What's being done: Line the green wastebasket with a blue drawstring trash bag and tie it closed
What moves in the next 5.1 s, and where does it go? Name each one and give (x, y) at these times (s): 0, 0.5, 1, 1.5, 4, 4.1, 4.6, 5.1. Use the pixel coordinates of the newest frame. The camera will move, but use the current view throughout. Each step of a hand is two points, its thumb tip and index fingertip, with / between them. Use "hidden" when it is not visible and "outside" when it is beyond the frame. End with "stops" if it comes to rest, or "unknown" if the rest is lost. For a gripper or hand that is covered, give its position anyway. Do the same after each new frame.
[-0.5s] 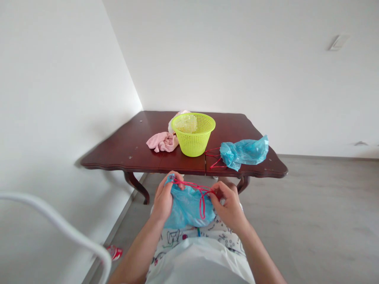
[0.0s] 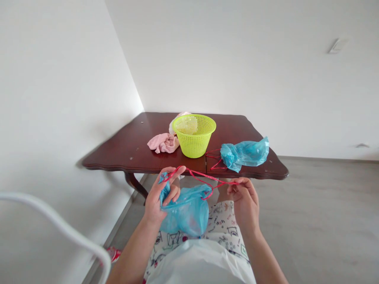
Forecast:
blue drawstring trash bag: (188, 210) (190, 210) (199, 207) (198, 226) (195, 226) (197, 215) (200, 221) (201, 206)
left hand: (167, 180)/(174, 173) (172, 184)/(176, 189) (194, 193)/(195, 191) (211, 200)/(201, 202) (204, 189)/(207, 189) (191, 184)/(196, 178) (203, 198)/(207, 179) (172, 175)/(176, 170)
right hand: (235, 184)/(236, 184) (206, 196)/(209, 201) (245, 184)/(241, 187) (235, 187)/(232, 191) (226, 195)/(205, 217) (239, 188)/(220, 203) (202, 198)/(205, 195) (230, 178)/(236, 192)

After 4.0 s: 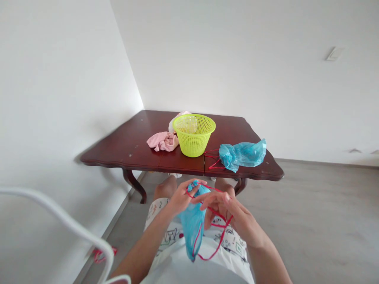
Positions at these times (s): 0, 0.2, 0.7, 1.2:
blue drawstring trash bag: (193, 221) (194, 211) (197, 217) (199, 203)
left hand: (203, 187)/(205, 187) (190, 182)/(195, 176) (201, 195)/(205, 177) (172, 172)/(175, 168)
right hand: (223, 192)/(203, 212) (236, 186)/(217, 200) (201, 195)/(203, 193) (228, 177)/(233, 191)

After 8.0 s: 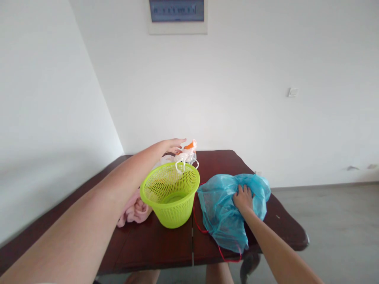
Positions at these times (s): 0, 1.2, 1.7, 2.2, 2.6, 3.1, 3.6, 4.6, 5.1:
blue drawstring trash bag: (228, 207) (229, 208) (229, 208) (229, 208) (229, 206) (228, 208) (227, 208) (218, 180) (212, 188)
right hand: (237, 193)/(239, 186) (235, 195)/(238, 185) (235, 195)/(238, 187) (236, 195)/(239, 187) (233, 194)/(236, 185) (236, 190)/(235, 186) (245, 188)/(244, 189) (229, 168)/(228, 163) (247, 216)/(251, 205)

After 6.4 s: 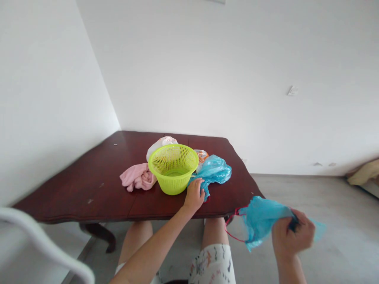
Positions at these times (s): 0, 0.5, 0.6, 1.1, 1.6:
blue drawstring trash bag: (272, 221) (247, 226) (226, 222) (178, 235) (182, 237)
left hand: (202, 190)/(204, 182) (216, 230)/(222, 237) (195, 217)/(204, 219) (173, 218)/(186, 216) (179, 218)/(183, 206)
right hand: (287, 214)/(288, 211) (221, 204)/(215, 194) (218, 212)/(214, 199) (198, 213)/(195, 223) (202, 205)/(204, 211)

